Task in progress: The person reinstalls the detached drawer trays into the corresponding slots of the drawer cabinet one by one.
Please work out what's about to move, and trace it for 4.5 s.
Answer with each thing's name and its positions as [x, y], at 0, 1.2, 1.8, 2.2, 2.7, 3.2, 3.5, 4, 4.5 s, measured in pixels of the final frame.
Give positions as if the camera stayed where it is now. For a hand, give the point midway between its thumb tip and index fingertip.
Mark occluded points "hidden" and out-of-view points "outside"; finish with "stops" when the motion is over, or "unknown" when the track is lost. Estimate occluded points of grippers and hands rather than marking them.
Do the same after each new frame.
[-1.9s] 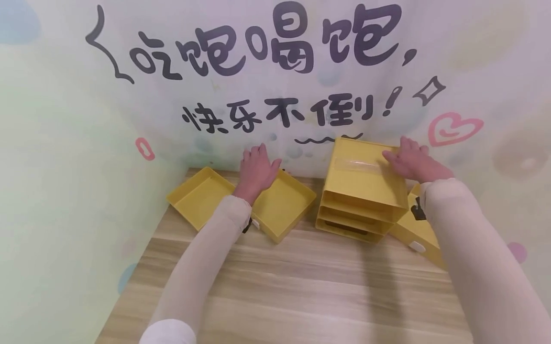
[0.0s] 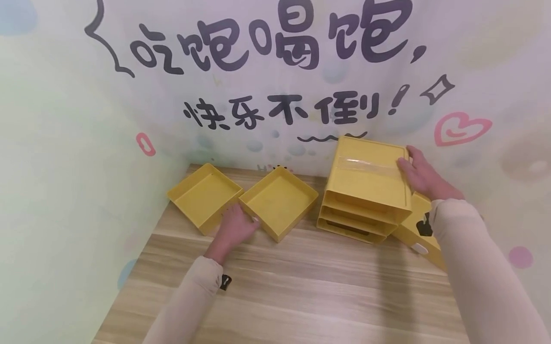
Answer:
yellow drawer tray with white handle: [279, 203] [279, 203] [279, 201] [279, 200] [278, 202] [277, 204] [276, 207] [274, 211] [273, 214]
left hand: [253, 214] [258, 223] [257, 220] [257, 219] [255, 219] [251, 219] [250, 222] [248, 227] [247, 229]
right hand: [403, 150] [406, 150] [408, 152] [408, 153] [408, 154] [408, 151] [408, 151] [411, 153] [413, 155]

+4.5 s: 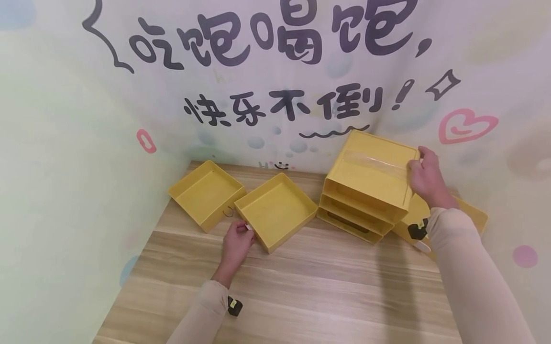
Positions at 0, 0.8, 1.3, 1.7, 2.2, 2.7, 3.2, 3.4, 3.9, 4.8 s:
yellow drawer tray with white handle: [275, 211] [275, 215] [274, 217] [275, 218] [277, 219] [279, 220] [281, 221] [281, 221] [283, 222] [287, 222]
right hand: [417, 151] [418, 153] [418, 155] [418, 158] [417, 154] [416, 157] [417, 160] [417, 162] [417, 165] [417, 169]

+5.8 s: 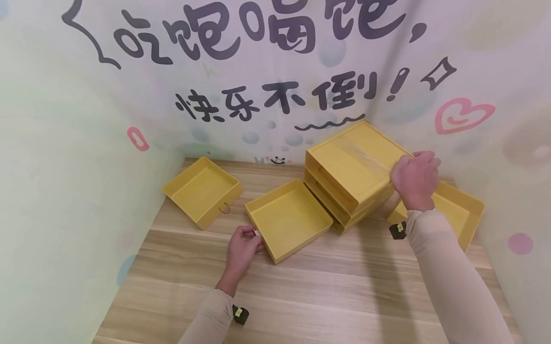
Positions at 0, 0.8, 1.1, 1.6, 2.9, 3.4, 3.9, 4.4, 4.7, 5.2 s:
yellow drawer tray with white handle: [288, 220] [291, 222] [292, 223] [295, 225] [299, 224] [300, 223] [301, 222] stops
left hand: [258, 233] [260, 238] [262, 240] [265, 243] [267, 239] [270, 236] [272, 233] [274, 229] stops
right hand: [414, 159] [414, 159] [414, 159] [415, 159] [413, 159] [411, 157] [405, 151] stops

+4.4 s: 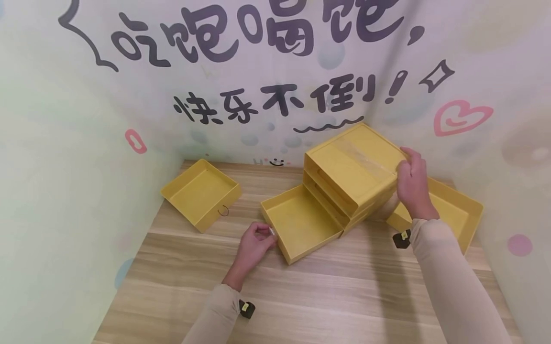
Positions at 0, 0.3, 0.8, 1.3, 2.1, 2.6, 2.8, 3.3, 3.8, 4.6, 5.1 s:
yellow drawer tray with white handle: [300, 223] [302, 221] [302, 222] [302, 222] [305, 221] [307, 220] [308, 220] [310, 218] [312, 217] [315, 215] [317, 215]
left hand: [273, 232] [274, 231] [274, 231] [277, 231] [284, 229] [288, 229] [290, 228] [295, 226] [299, 223] [305, 219] [308, 217]

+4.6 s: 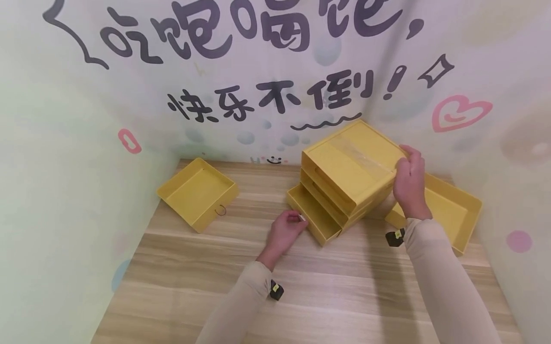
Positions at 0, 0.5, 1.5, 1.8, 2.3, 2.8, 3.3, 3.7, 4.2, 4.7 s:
left hand: [303, 218] [306, 215] [311, 213] [312, 212] [313, 211] [315, 209] [315, 208] [316, 209] [316, 209] [284, 203]

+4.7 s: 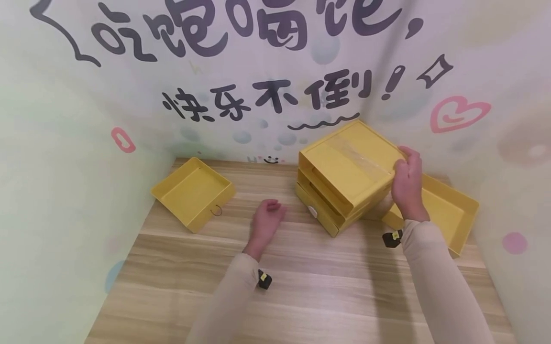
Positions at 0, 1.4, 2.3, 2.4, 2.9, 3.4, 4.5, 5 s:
yellow drawer tray with ring pull: [193, 193] [193, 193] [194, 193] [194, 193] [200, 192] [207, 192] stops
left hand: [281, 204] [219, 213] [217, 214] [218, 214] [223, 215] [224, 219] stops

